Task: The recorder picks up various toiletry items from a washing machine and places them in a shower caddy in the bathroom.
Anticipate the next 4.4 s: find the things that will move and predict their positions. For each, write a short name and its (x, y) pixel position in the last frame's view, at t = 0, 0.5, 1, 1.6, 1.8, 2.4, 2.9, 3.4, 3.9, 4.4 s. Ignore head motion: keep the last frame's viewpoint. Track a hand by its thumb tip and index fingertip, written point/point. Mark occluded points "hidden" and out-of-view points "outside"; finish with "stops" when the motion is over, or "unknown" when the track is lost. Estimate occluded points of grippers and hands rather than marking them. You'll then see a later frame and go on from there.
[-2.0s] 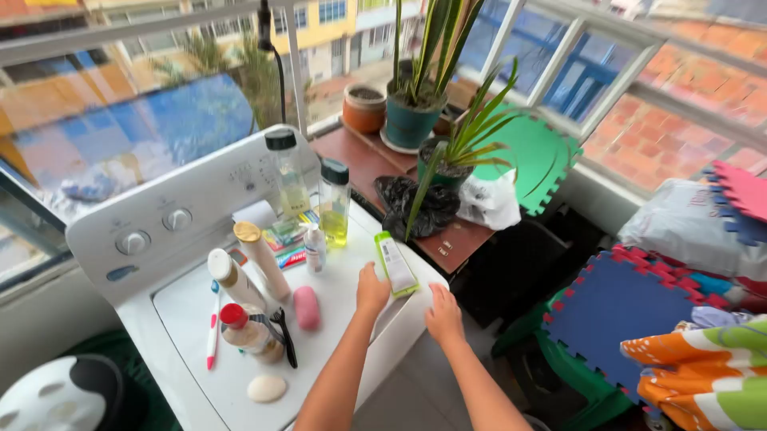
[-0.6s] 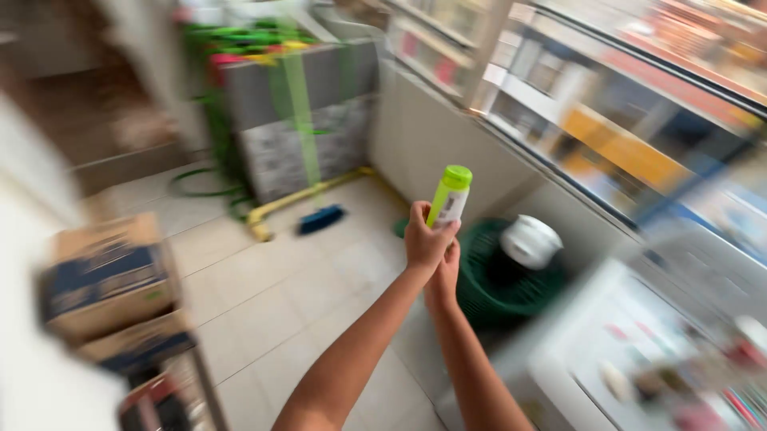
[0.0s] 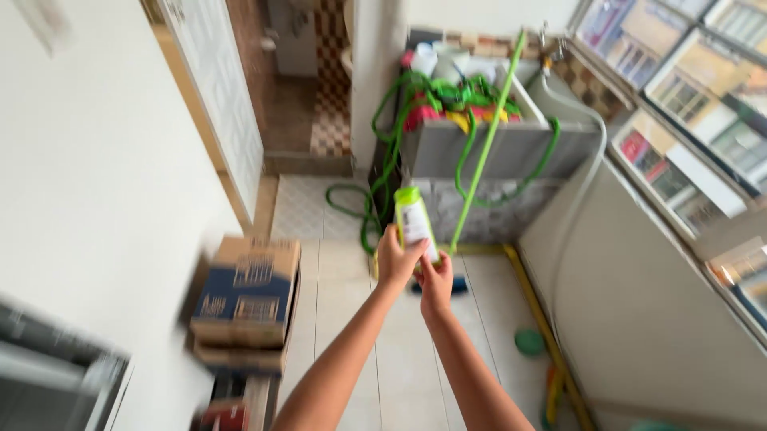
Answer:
green and white tube: (416, 225) (348, 133) (331, 98) (296, 35) (298, 4) outside outside outside outside outside
left hand: (427, 240)/(405, 229) (350, 137)/(339, 135) (325, 106)/(304, 89) (295, 48)/(286, 36) (299, 12)/(290, 3) outside outside outside outside outside
right hand: (426, 255)/(432, 250) (359, 148)/(370, 141) (346, 92)/(344, 98) (299, 32)/(302, 28) (297, 6)/(302, 5) outside outside outside outside outside

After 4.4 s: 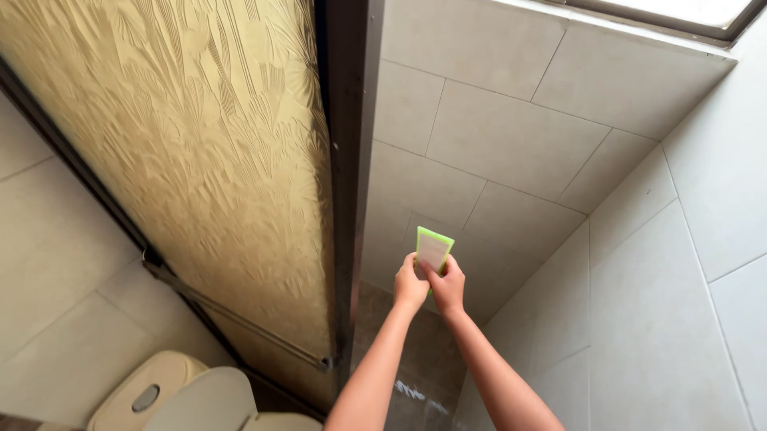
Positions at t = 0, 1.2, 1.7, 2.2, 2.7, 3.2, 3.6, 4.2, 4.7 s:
green and white tube: (431, 251) (401, 120) (376, 45) outside outside outside outside outside outside
green and black razor: hidden hidden (307, 23) (307, 23) (294, 7) (303, 19) (306, 21) hidden hidden
left hand: (427, 275)/(420, 256) (394, 146)/(385, 130) (327, 64)/(321, 47) (298, 20)/(297, 19) outside (288, 14)/(291, 9) (293, 16)/(294, 13) (291, 17)/(288, 6) (251, 92)/(237, 77)
right hand: (423, 261)/(431, 257) (393, 131)/(395, 130) (369, 53)/(372, 52) outside outside outside outside (315, 13)/outside (268, 87)/(251, 68)

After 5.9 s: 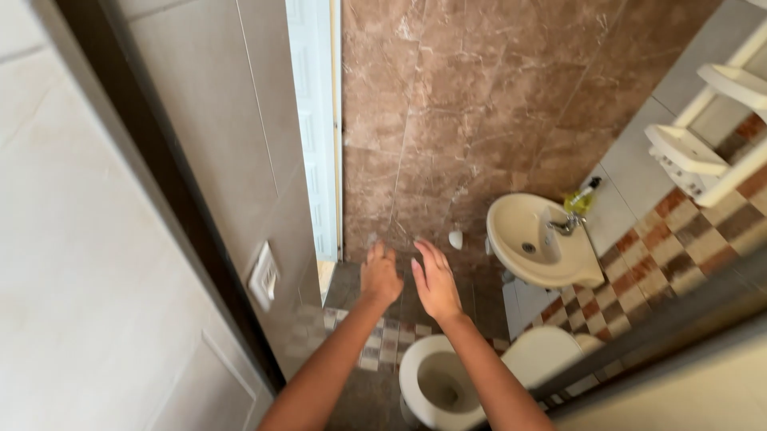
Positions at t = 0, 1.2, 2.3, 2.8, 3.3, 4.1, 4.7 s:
left hand: (398, 277)/(392, 252) (355, 184)/(351, 171) (203, 142)/(188, 139) (109, 191)/(81, 185) outside outside outside
right hand: (415, 263)/(418, 242) (370, 171)/(370, 155) (213, 141)/(197, 126) (126, 168)/(110, 167) (28, 202)/(3, 200) outside outside

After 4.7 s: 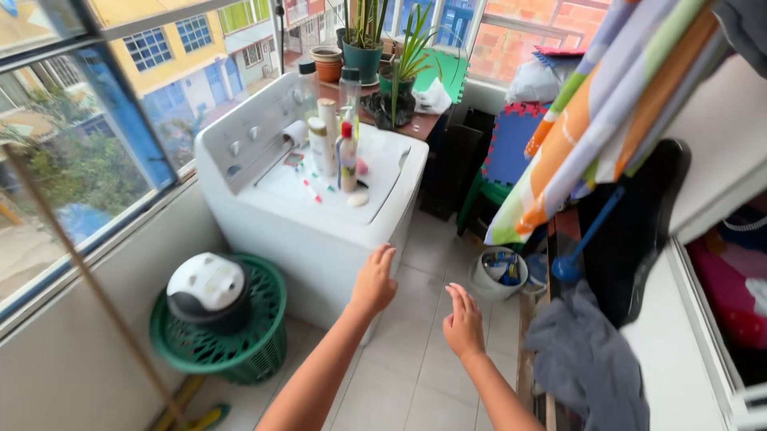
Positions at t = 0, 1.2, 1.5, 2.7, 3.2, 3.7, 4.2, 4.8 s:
clear bottle of yellow liquid with dark cap: (350, 101) (350, 101) (350, 101) (372, 75) (394, 276) outside outside hidden
left hand: (387, 279)/(391, 249) (386, 123)/(361, 115) (373, 122)/(345, 124) (378, 109)/(360, 93) (424, 285)/(426, 311) outside outside unknown
right hand: (452, 315)/(448, 287) (403, 141)/(397, 122) (378, 125)/(373, 111) (377, 111)/(373, 98) (431, 275)/(412, 291) outside outside unknown

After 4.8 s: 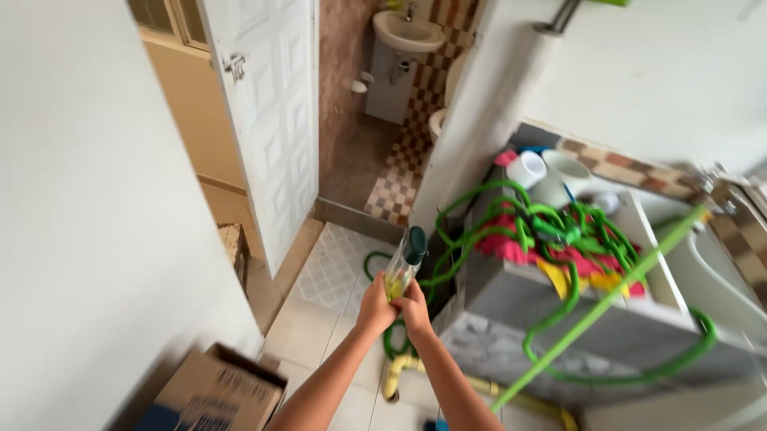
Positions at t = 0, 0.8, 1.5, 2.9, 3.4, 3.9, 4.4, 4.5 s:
clear bottle of yellow liquid with dark cap: (404, 265) (378, 138) (414, 70) (537, 52) (584, 39) (643, 15) outside outside
left hand: (400, 295)/(389, 274) (373, 154)/(366, 140) (408, 84)/(404, 76) (520, 46)/(527, 42) (563, 40)/(576, 29) (621, 18)/(638, 8) outside outside
right hand: (395, 298)/(395, 271) (371, 158)/(373, 149) (408, 79)/(410, 74) (519, 53)/(529, 53) (561, 30)/(580, 32) (620, 4)/(641, 4) outside outside

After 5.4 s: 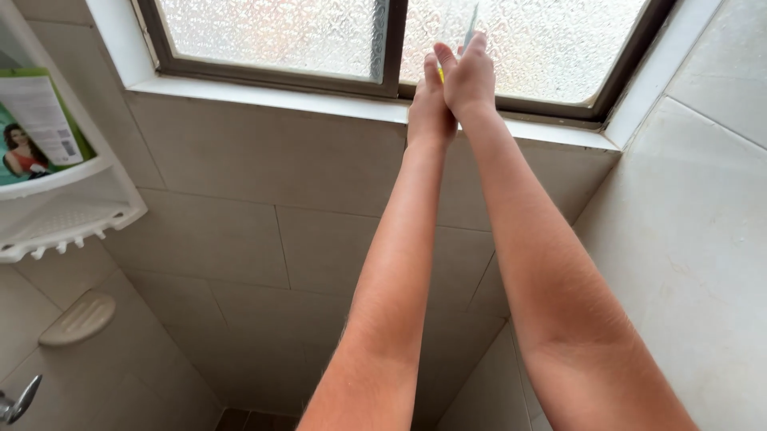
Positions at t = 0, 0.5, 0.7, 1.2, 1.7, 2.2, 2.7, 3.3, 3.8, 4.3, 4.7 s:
clear bottle of yellow liquid with dark cap: (458, 30) (462, 50) (454, 91) stops
frosted sliding window pane: (276, 38) (276, 38) (276, 38) (276, 38) (276, 38) (276, 38) (276, 38) (276, 38) (276, 38) outside (372, 7)
left hand: (457, 81)/(428, 52) (468, 124)/(425, 55) (456, 134)/(405, 65) (394, 380)/(340, 315) outside outside outside (281, 261)/(240, 202) outside outside outside
right hand: (438, 45)/(475, 32) (442, 60)/(496, 42) (475, 61)/(514, 63) (375, 346)/(430, 284) outside outside outside (326, 263)/(312, 206) (228, 61)/(191, 15) outside outside

